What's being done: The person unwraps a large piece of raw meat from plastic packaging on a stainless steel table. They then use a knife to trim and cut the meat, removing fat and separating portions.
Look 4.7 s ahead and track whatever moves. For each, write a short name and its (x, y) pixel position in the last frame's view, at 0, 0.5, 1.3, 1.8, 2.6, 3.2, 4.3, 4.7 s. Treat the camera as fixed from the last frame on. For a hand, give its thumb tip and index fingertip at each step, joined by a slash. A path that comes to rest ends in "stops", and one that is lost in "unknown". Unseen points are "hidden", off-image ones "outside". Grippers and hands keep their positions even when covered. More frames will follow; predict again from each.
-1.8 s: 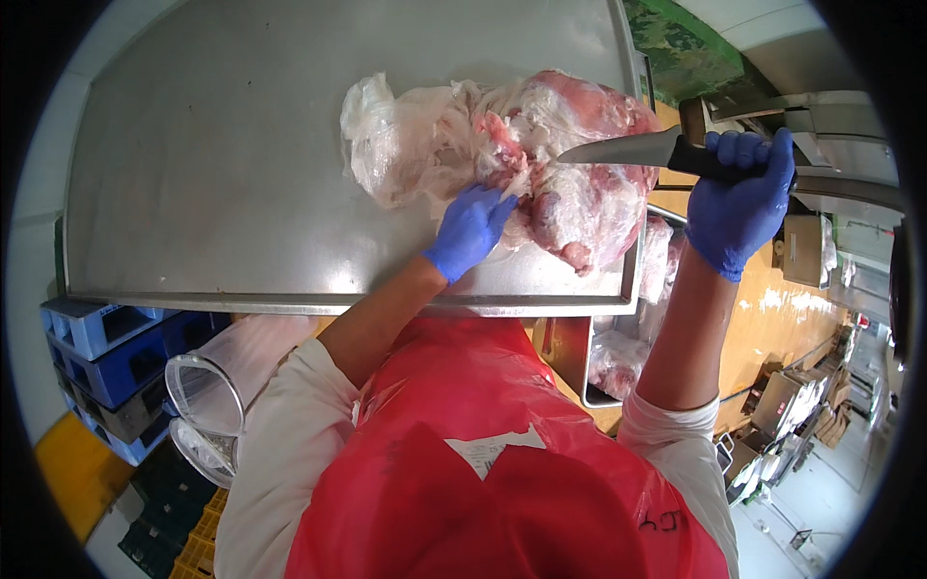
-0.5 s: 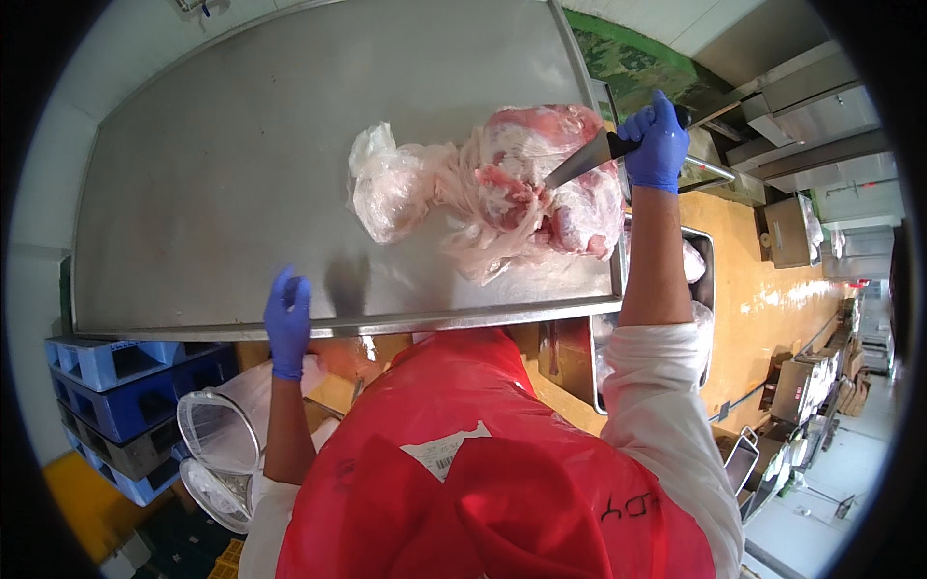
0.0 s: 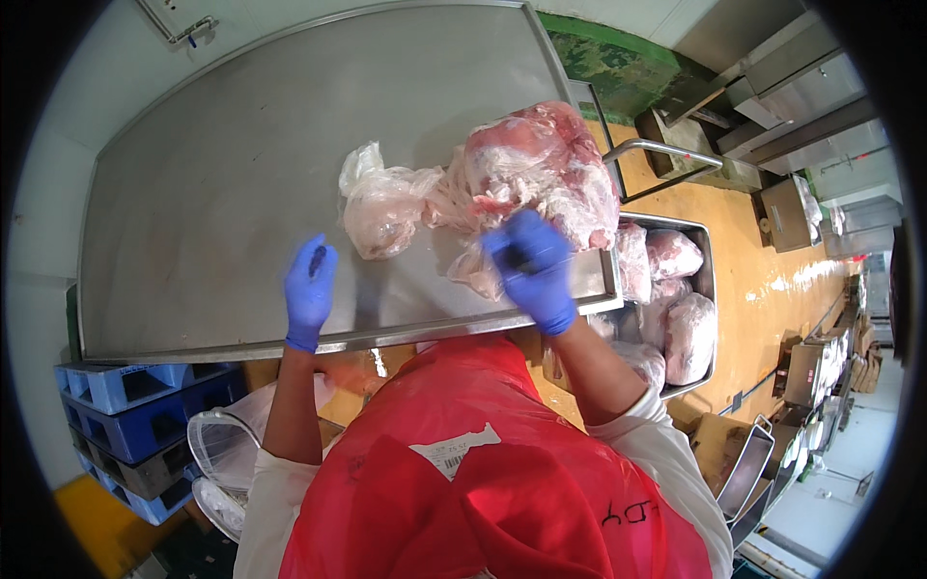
black-handled knife: (514, 255) (586, 169) (509, 237) (589, 163) (690, 103) (486, 264) (584, 196) (459, 246)
left hand: (332, 255)/(323, 235) (368, 268)/(356, 248) (316, 325)/(305, 314) (307, 332)/(298, 321) (298, 358)/(289, 349) (292, 317)/(283, 309) (315, 315)/(307, 305) (316, 314)/(311, 308)
right hand: (501, 233)/(509, 246) (628, 114)/(629, 137) (500, 221)/(503, 221) (637, 107)/(633, 134) (766, 78)/(749, 100) (446, 318)/(448, 309) (551, 176)/(557, 183) (411, 292)/(414, 280)

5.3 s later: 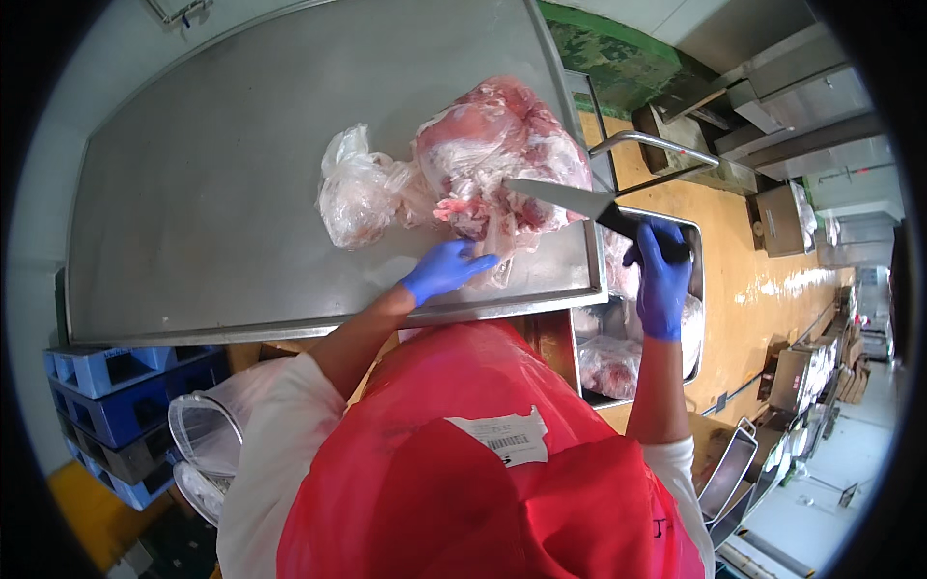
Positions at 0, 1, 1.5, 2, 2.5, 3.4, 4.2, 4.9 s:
black-handled knife: (592, 206) (552, 293) (556, 295) (558, 267) (578, 304) (574, 300) (531, 301) (574, 275)
large piece of raw meat: (500, 159) (500, 159) (500, 159) (500, 159) (500, 159) (513, 187) (488, 176) (488, 162)
clear plastic meat wrapping: (380, 195) (402, 186) (384, 192) (372, 193) (488, 201) stops
left hand: (484, 260)/(473, 251) (473, 236)/(471, 236) (420, 146)/(420, 144) (395, 163)/(433, 159) (427, 234)/(432, 202) (500, 125)/(472, 111) (466, 117)/(418, 116) (470, 106)/(420, 79)
right hand: (638, 229)/(636, 220) (571, 344)/(574, 331) (578, 348)/(583, 335) (584, 323)/(593, 299) (594, 366)/(608, 341) (595, 348)/(597, 336) (531, 347)/(542, 332) (593, 333)/(603, 308)

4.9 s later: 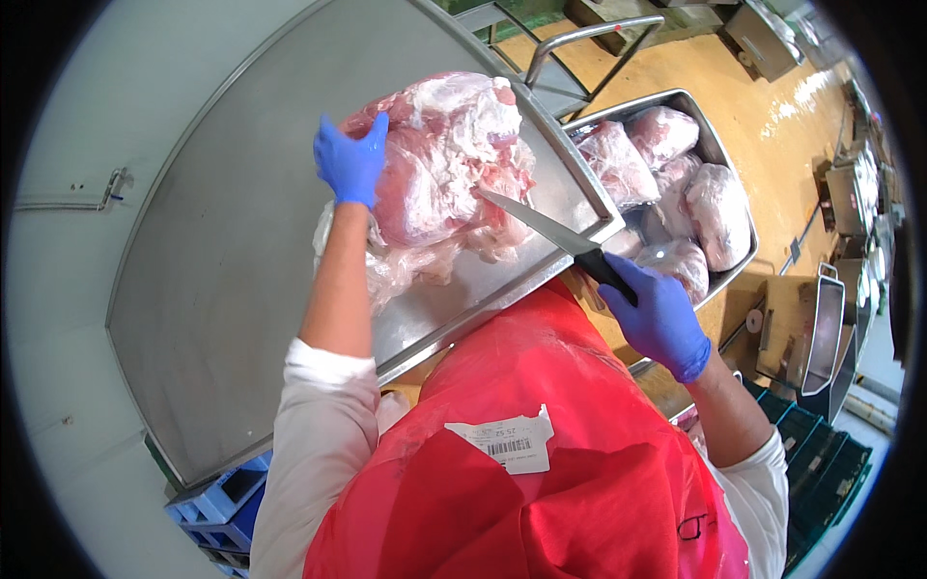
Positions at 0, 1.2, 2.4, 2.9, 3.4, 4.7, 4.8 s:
black-handled knife: (566, 240) (522, 231) (532, 202) (532, 200) (498, 174) (535, 186) (535, 186)
large piece of raw meat: (435, 162) (435, 156) (429, 160) (435, 172) (431, 193) (461, 125) (460, 125)
left hand: (386, 120)/(329, 124) (382, 117)/(359, 122) (420, 114)/(368, 108) (403, 127)/(343, 133) (391, 157)/(338, 171) (464, 169)/(455, 155) (464, 170)/(456, 155)
right hand: (610, 294)/(612, 259) (530, 280)/(546, 272) (550, 219)/(555, 237) (540, 239)/(558, 240) (512, 230)/(532, 225) (444, 138)/(444, 139) (444, 136)/(444, 139)

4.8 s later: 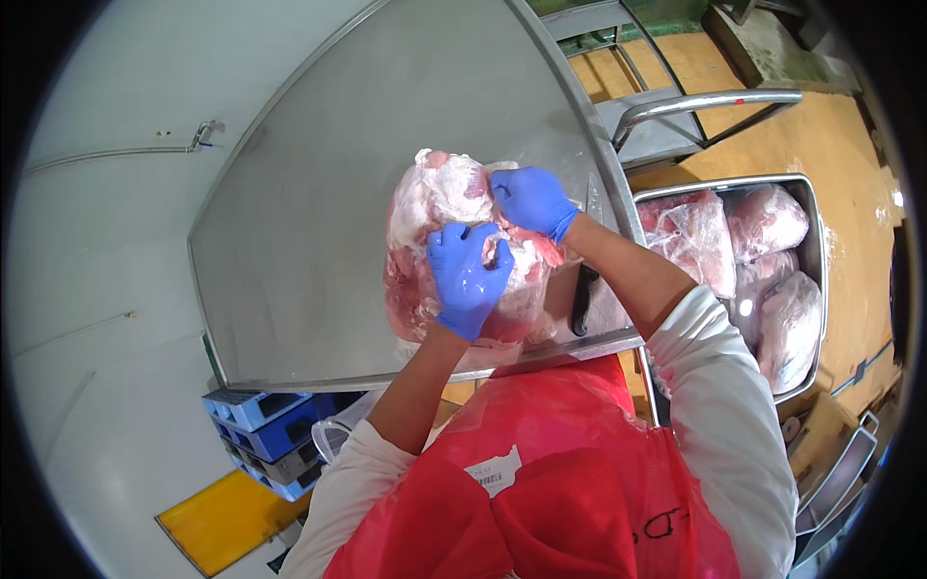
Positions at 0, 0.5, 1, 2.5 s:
large piece of raw meat: (463, 246) (457, 237) (442, 236) (443, 218)
left hand: (499, 246)/(493, 231) (487, 263)/(487, 244) (490, 274)/(483, 251) (466, 249)/(450, 206)
right hand: (496, 192)/(499, 192) (518, 179)/(521, 189) (494, 227)/(496, 237) (495, 250)/(502, 252)

